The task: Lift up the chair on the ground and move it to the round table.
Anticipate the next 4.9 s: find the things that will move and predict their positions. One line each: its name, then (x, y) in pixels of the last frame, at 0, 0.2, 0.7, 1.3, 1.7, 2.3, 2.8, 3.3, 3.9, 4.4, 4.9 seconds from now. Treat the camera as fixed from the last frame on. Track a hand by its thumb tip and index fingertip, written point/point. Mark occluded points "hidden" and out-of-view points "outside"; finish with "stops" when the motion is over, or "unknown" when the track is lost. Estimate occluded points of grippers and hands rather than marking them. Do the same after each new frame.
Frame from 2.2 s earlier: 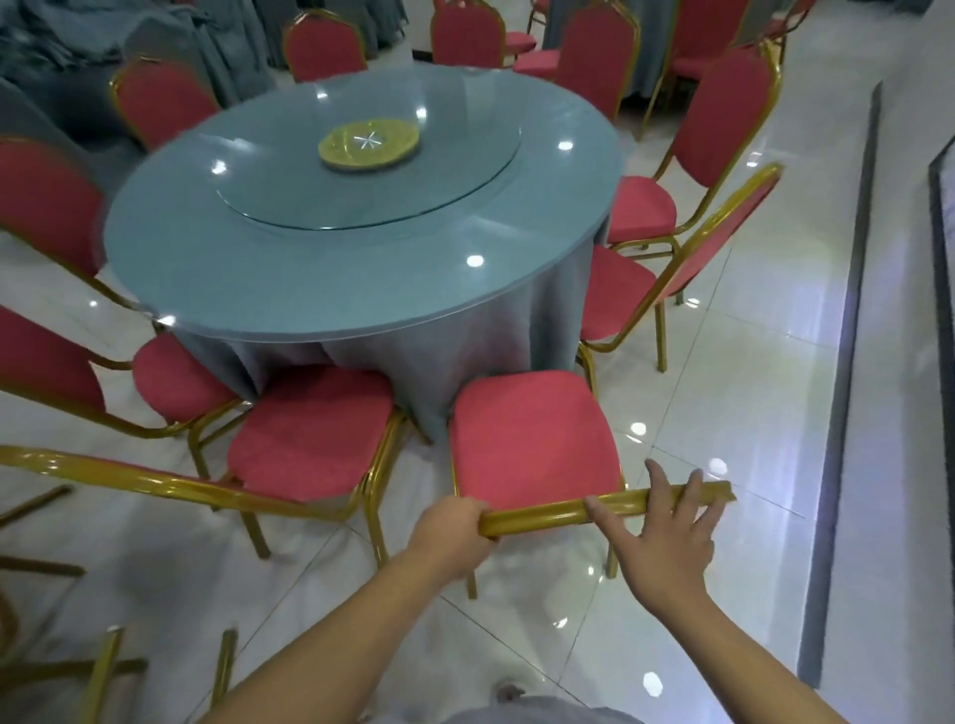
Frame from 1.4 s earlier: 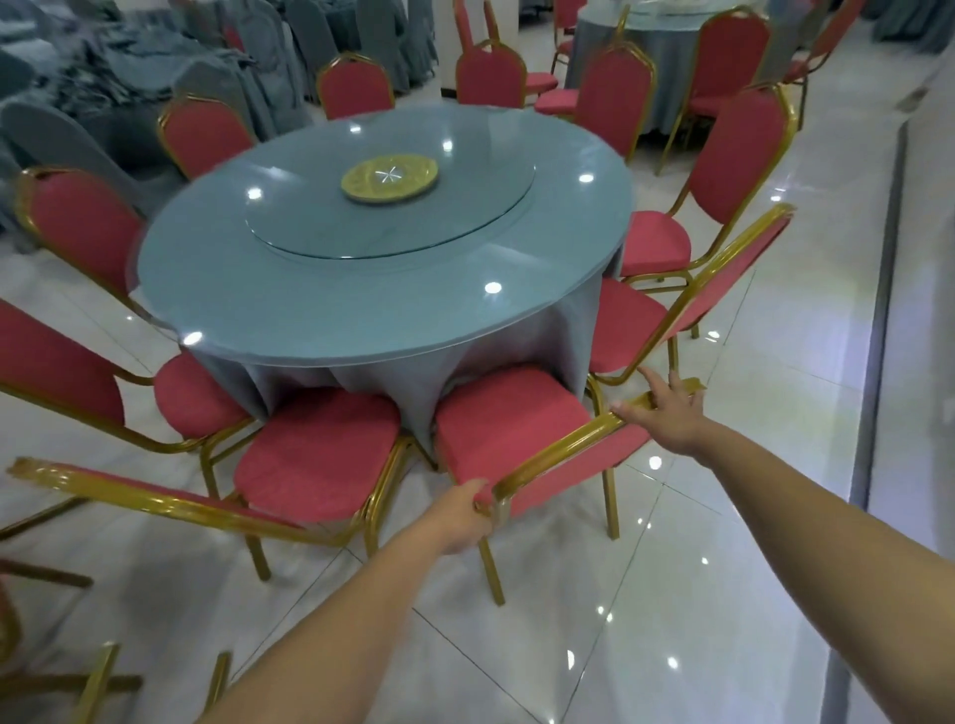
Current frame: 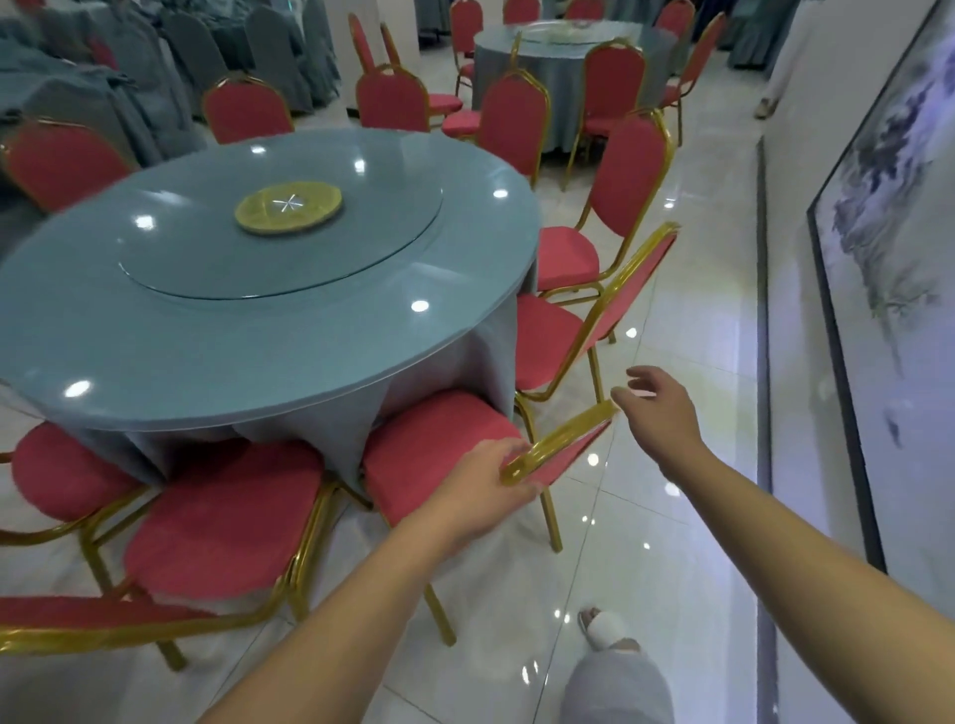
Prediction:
red banquet chair with gold frame: (466, 463) (497, 417) (552, 383) (577, 367) (585, 367) (567, 378) (487, 479) (487, 479) hidden hidden hidden
red banquet chair with gold frame: (575, 331) (575, 331) (569, 314) (595, 324) (611, 346) (575, 358) (575, 358) hidden hidden hidden hidden
left hand: (539, 484)/(535, 443) (580, 432)/(570, 405) (593, 436)/(594, 411) (594, 430)/(601, 412) (597, 429)/(600, 421) (604, 410)/(586, 396) outside outside outside outside outside
right hand: (614, 387)/(625, 371) (603, 315)/(629, 307) (605, 271)/(613, 279) (682, 269)/(683, 262) (706, 286)/(711, 280) (558, 346)/(540, 330) (324, 617)/(301, 627) outside outside outside outside

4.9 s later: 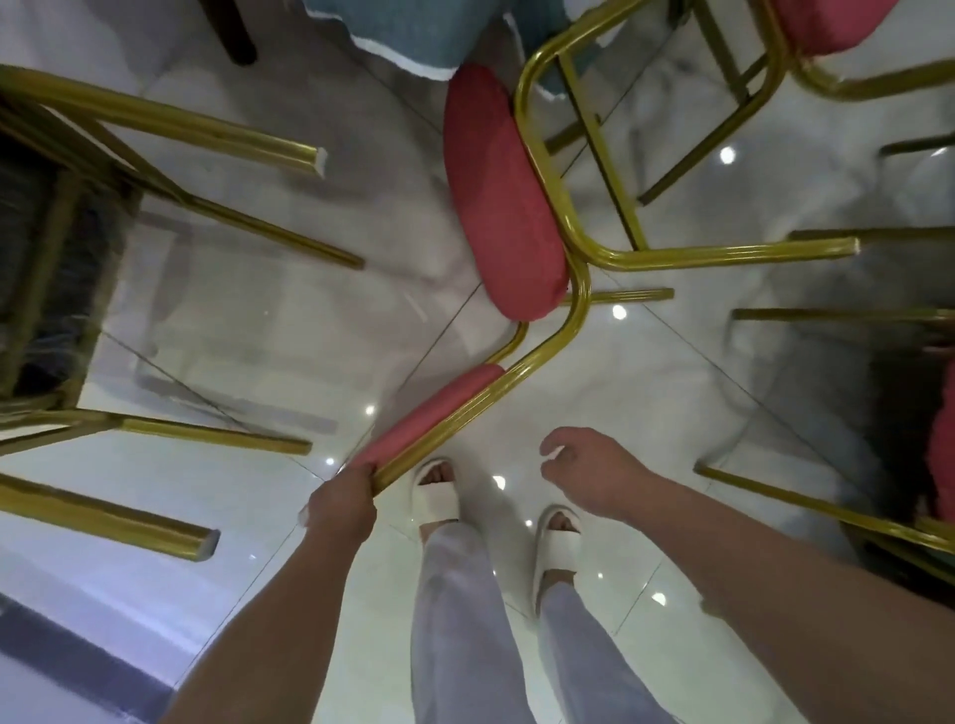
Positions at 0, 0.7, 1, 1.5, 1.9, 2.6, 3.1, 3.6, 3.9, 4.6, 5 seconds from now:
red banquet chair with gold frame: (522, 269) (572, 289) (642, 363) (724, 434) (735, 413) (793, 263) (585, 197) (585, 197) (585, 197) (585, 197) hidden
red banquet chair with gold frame: (60, 284) (60, 284) (60, 284) (60, 284) (60, 284) (60, 284) (60, 284) (60, 284) (60, 284) (60, 284) (31, 266)
left hand: (354, 496)/(371, 474) outside outside outside outside outside outside outside outside outside outside
right hand: (545, 464)/(538, 457) outside/(551, 536) outside outside outside outside outside unknown

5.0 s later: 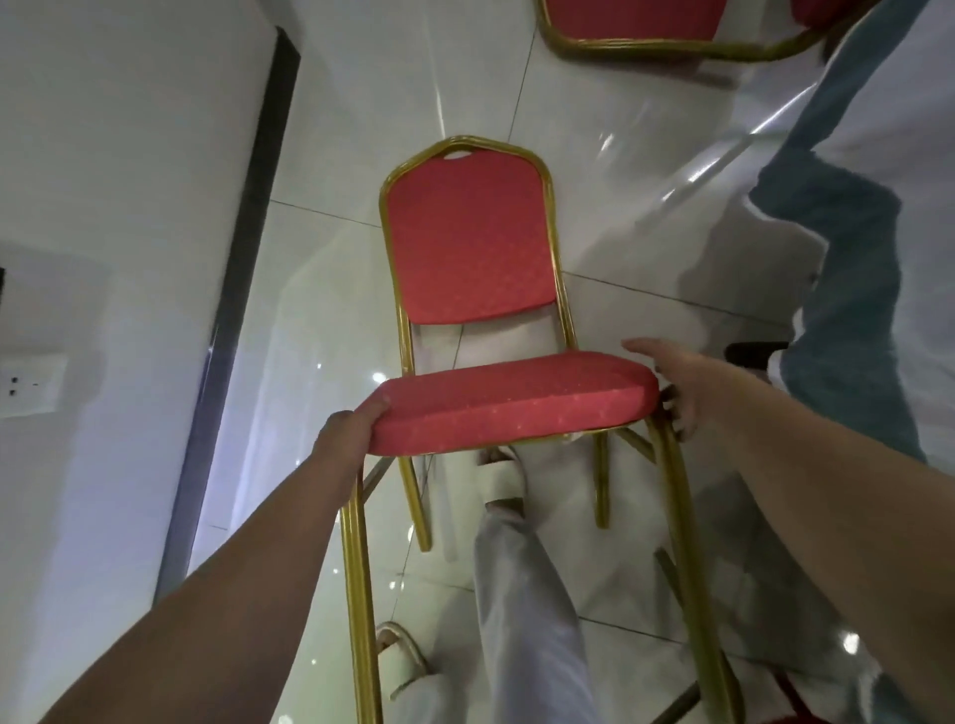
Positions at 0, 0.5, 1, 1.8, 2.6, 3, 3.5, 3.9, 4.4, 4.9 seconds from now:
red banquet chair with gold frame: (504, 385) (495, 388) (513, 272) (535, 302) (604, 438) stops
left hand: (391, 396)/(378, 416) (405, 402)/(395, 409) (386, 281)/(386, 274) (371, 440)/(376, 396) outside outside outside outside outside outside
right hand: (614, 346)/(635, 387) (600, 374)/(612, 376) (656, 253)/(650, 249) (662, 453)/(698, 430) outside outside outside outside outside outside

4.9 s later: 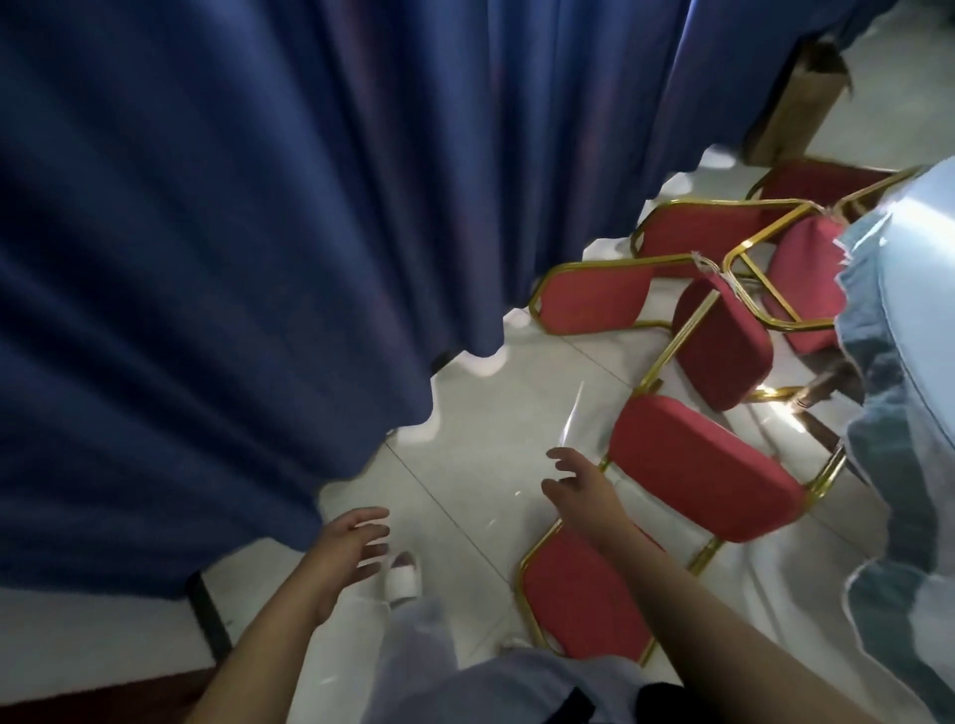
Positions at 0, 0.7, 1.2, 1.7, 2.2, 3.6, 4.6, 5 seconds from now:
red banquet chair with gold frame: (671, 505) (671, 505) (671, 505) (671, 505) (671, 505) (671, 505) (616, 573) (626, 593)
left hand: (378, 533)/(389, 516) (477, 314)/(486, 315) (559, 249)/(566, 253) (623, 253)/(629, 259) (674, 274)/(697, 283) (611, 405)/(610, 415) (702, 604)/(712, 583) (725, 619)/(728, 616)
right hand: (546, 485)/(545, 457) (611, 411)/(629, 407) (659, 328)/(669, 332) (686, 349)/(691, 358) (651, 328)/(645, 342) (553, 474)/(547, 475) (571, 551)/(550, 525) (564, 569)/(555, 555)

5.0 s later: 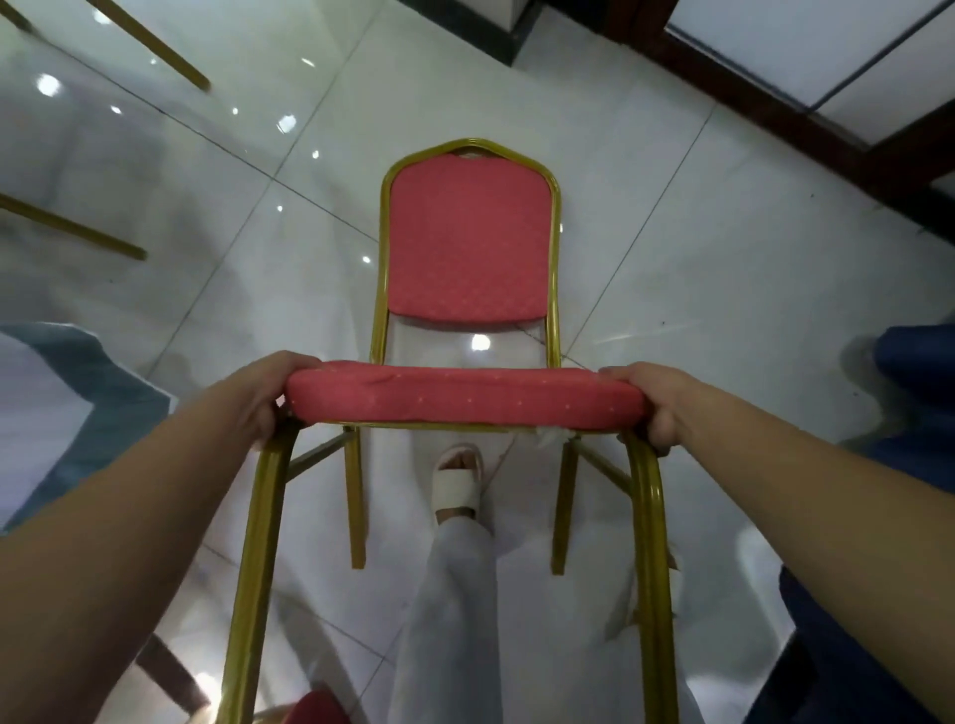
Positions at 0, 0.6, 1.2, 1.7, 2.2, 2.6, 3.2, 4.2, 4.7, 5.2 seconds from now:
red banquet chair with gold frame: (469, 381) (352, 162) (388, 302) hidden hidden outside hidden (234, 285) stops
left hand: (331, 379)/(326, 386) (157, 235)/(163, 228) (305, 490)/(286, 443) outside unknown
right hand: (585, 384)/(599, 403) (552, 156)/(547, 128) (582, 398)/(612, 327) outside unknown

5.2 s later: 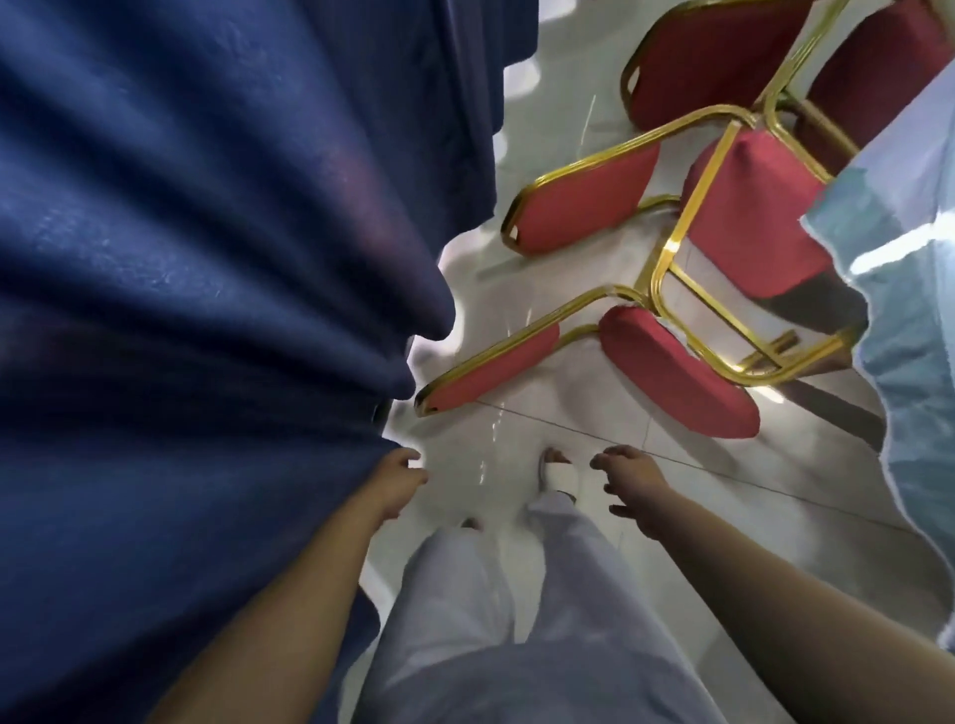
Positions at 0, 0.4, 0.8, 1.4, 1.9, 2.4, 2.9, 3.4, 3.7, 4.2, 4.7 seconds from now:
red banquet chair with gold frame: (619, 355) (622, 353) (636, 358) (651, 372) (694, 495) (743, 554) (730, 488) (739, 503) stops
red banquet chair with gold frame: (698, 209) (698, 209) (698, 209) (698, 209) (698, 209) (698, 209) (698, 209) (698, 209) (698, 209) (698, 209) (699, 177)
left hand: (421, 484)/(424, 469) (455, 398)/(449, 372) (442, 388)/(453, 382) (487, 453)/(482, 451) outside outside (537, 529)/(540, 515) (501, 323)/(500, 329) (499, 214)/(511, 210) (520, 163)/(515, 156) (545, 192)/(541, 182)
right hand: (591, 459)/(594, 454) (611, 422)/(609, 422) (515, 419)/(519, 417) (519, 519)/(548, 509) outside outside (639, 694)/(629, 629) (630, 473)/(666, 455) (646, 269)/(649, 272) (611, 215)/(612, 210) (586, 240)/(586, 242)

